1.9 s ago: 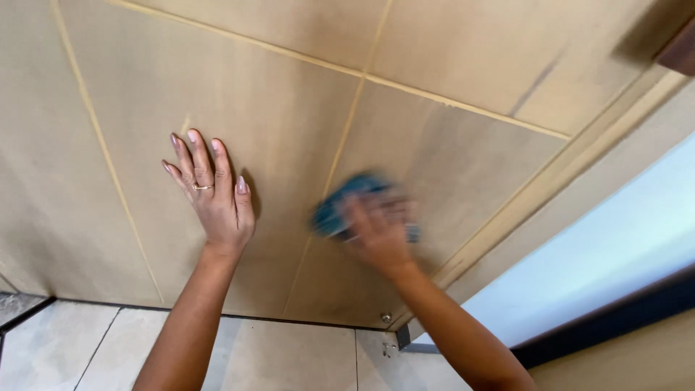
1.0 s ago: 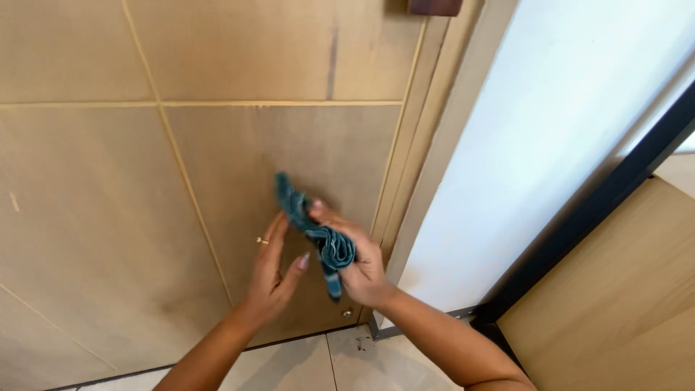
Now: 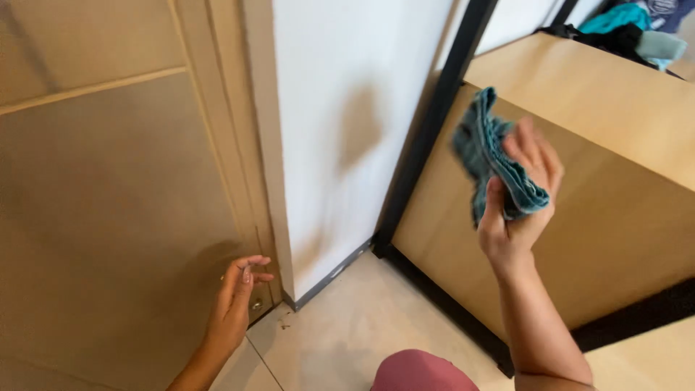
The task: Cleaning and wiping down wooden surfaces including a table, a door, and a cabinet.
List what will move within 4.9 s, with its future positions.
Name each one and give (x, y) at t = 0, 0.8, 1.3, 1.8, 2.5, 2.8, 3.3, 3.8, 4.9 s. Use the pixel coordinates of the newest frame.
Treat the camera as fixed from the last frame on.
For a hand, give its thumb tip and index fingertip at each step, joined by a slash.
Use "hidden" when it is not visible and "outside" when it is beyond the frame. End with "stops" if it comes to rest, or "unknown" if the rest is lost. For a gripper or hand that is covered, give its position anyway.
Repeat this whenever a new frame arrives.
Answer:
teal plaid cloth: (494, 157) (575, 76) (574, 46) outside outside outside outside outside (630, 131)
left hand: (249, 272)/(263, 259) (335, 191)/(354, 206) outside/(530, 15) outside unknown
right hand: (483, 173)/(490, 144) (551, 91)/(543, 43) (548, 66)/(539, 12) outside/(662, 39) outside outside outside outside (632, 137)/(626, 139)

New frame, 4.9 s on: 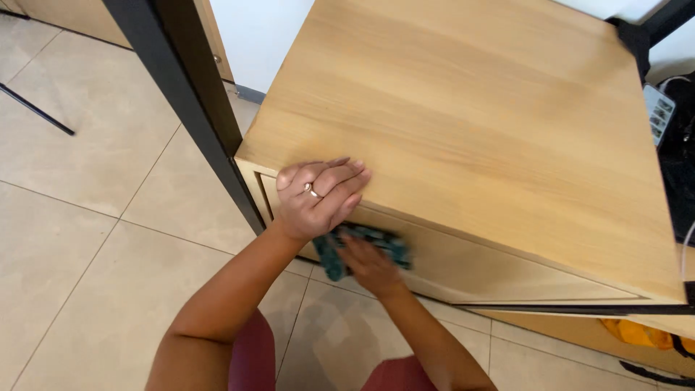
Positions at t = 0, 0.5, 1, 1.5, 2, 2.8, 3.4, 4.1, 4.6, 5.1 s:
teal plaid cloth: (361, 248) (407, 257) (366, 279) (430, 262) (325, 222) (323, 257) (458, 296) (524, 293) (266, 302) (318, 250)
left hand: (359, 188)/(366, 174) (231, 217)/(200, 209) (261, 210)/(254, 186) (233, 202)/(250, 182) (236, 201)/(254, 187) (219, 205)/(239, 183) (226, 204)/(235, 177) (364, 287)/(371, 270) (325, 340)/(314, 295) (358, 279)/(363, 266)
right hand: (356, 253)/(341, 241) (354, 268)/(367, 239) (348, 285)/(338, 266) (383, 259)/(389, 239) (298, 229)/(298, 204) (311, 267)/(294, 247) (406, 285)/(429, 272) (479, 295)/(532, 288) outside/(487, 330) (482, 328)/(520, 316)

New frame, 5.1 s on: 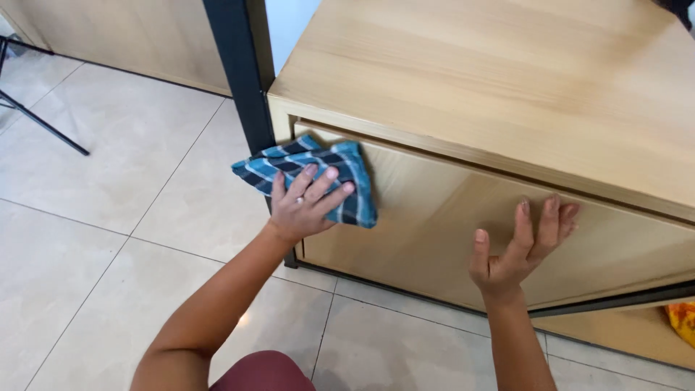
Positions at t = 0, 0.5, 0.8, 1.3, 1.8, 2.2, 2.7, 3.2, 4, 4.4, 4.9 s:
teal plaid cloth: (313, 179) (333, 252) (431, 199) (340, 220) (351, 238) (502, 244) (557, 207) (372, 167) (366, 172) (318, 187) (320, 201)
left hand: (356, 217)/(357, 185) (331, 253)/(357, 258) (417, 221)/(444, 212) (338, 226)/(366, 230) (342, 244)/(372, 250) (482, 255)/(529, 259) (534, 230)/(599, 224) (396, 211)/(421, 177) (384, 212)/(408, 189) (333, 209)/(361, 209) (328, 218)/(352, 209)
right hand: (483, 231)/(519, 205) (490, 226)/(518, 199) (492, 232)/(521, 206) (493, 243)/(516, 216) (518, 269)/(558, 243) (534, 283)/(584, 262) (538, 279)/(586, 269) (530, 260)/(566, 244) (492, 266)/(520, 246) (465, 260)/(482, 238) (425, 233)/(443, 206)

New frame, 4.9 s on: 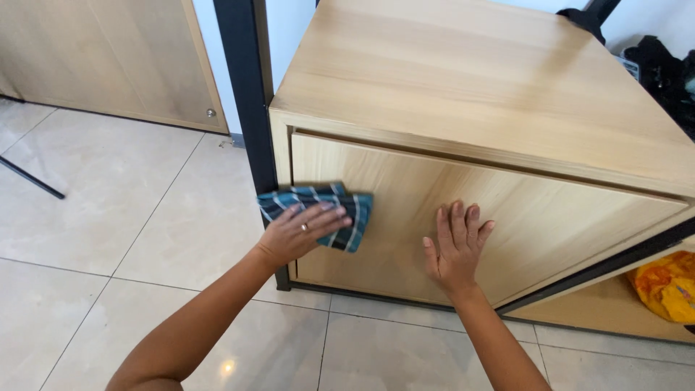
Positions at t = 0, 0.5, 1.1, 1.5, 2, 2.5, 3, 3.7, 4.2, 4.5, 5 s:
teal plaid cloth: (318, 215) (344, 245) (316, 202) (289, 164) (277, 160) (262, 147) (237, 143) (345, 234) (394, 344) outside outside
light wooden cabinet door: (445, 226) (445, 226) (445, 226) (433, 229) (440, 233) (434, 227) (432, 228) (428, 257) (428, 336) outside outside
left hand: (327, 231)/(351, 218) (343, 257)/(372, 248) (334, 225)/(353, 204) (323, 194)/(327, 162) (308, 194)/(315, 163) (262, 176)/(268, 147) (213, 150)/(239, 137) (336, 224)/(355, 237) (417, 337)/(417, 352) (467, 384)/outside (528, 375)/outside
right hand: (425, 234)/(439, 205) (426, 194)/(439, 170) (397, 167)/(418, 145) (401, 168)/(421, 151) (402, 169)/(419, 156) (407, 162)/(417, 158) (409, 165)/(419, 182) (408, 206)/(425, 229) (404, 306)/(430, 337) (465, 341)/(496, 359) (563, 338)/(583, 356)

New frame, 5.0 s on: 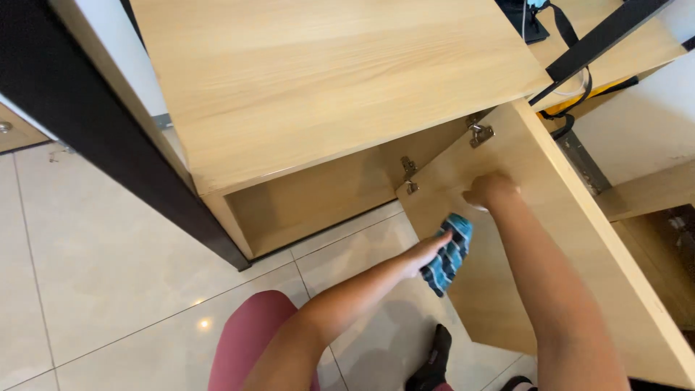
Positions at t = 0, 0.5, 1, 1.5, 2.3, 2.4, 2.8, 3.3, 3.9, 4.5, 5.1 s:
teal plaid cloth: (447, 254) (358, 203) (340, 154) (364, 142) (350, 159) (348, 161) (341, 170) (298, 183) (299, 189) (259, 161) (319, 148)
light wooden cabinet door: (532, 255) (442, 123) stops
left hand: (450, 232)/(457, 250) (344, 187)/(353, 191) (294, 188)/(288, 184) (287, 184)/(275, 170) (271, 192)/(257, 188) (275, 193)/(257, 187) (281, 196)/(261, 182) (272, 194)/(254, 187) (271, 194)/(250, 186) (269, 193)/(245, 185) (285, 232)/(274, 213)
right hand: (466, 194)/(480, 199) (370, 192)/(366, 174) (321, 172)/(329, 145) (323, 150)/(333, 130) (326, 147)/(323, 138) (331, 146)/(329, 139) (333, 170)/(334, 149) (291, 191)/(283, 170) (296, 202)/(284, 184) (246, 173)/(243, 147) (307, 166)/(306, 143)

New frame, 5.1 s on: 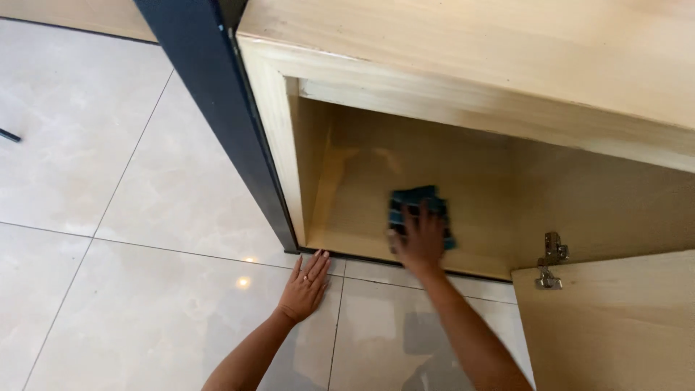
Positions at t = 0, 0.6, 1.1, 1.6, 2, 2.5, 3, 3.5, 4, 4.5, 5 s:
teal plaid cloth: (419, 217) (378, 205) (320, 182) (338, 122) (325, 193) (315, 206) (356, 206) (440, 213) (470, 202) (433, 176) (376, 182)
left hand: (326, 283)/(327, 256) (272, 243)/(273, 236) (288, 149)/(272, 98) (314, 171)/(278, 128) (315, 177)/(279, 133) (301, 168)/(272, 132) (348, 229)/(367, 225) (344, 222)/(339, 197) (343, 217)/(338, 193) (345, 215)/(342, 193) (344, 212)/(339, 192)
right hand: (393, 229)/(409, 204) (380, 220)/(385, 205) (318, 199)/(320, 170) (345, 108)/(343, 82) (325, 199)/(322, 184) (322, 205)/(320, 191) (328, 216)/(337, 198) (399, 216)/(430, 193) (428, 201)/(452, 181) (403, 183)/(416, 160) (350, 197)/(362, 172)

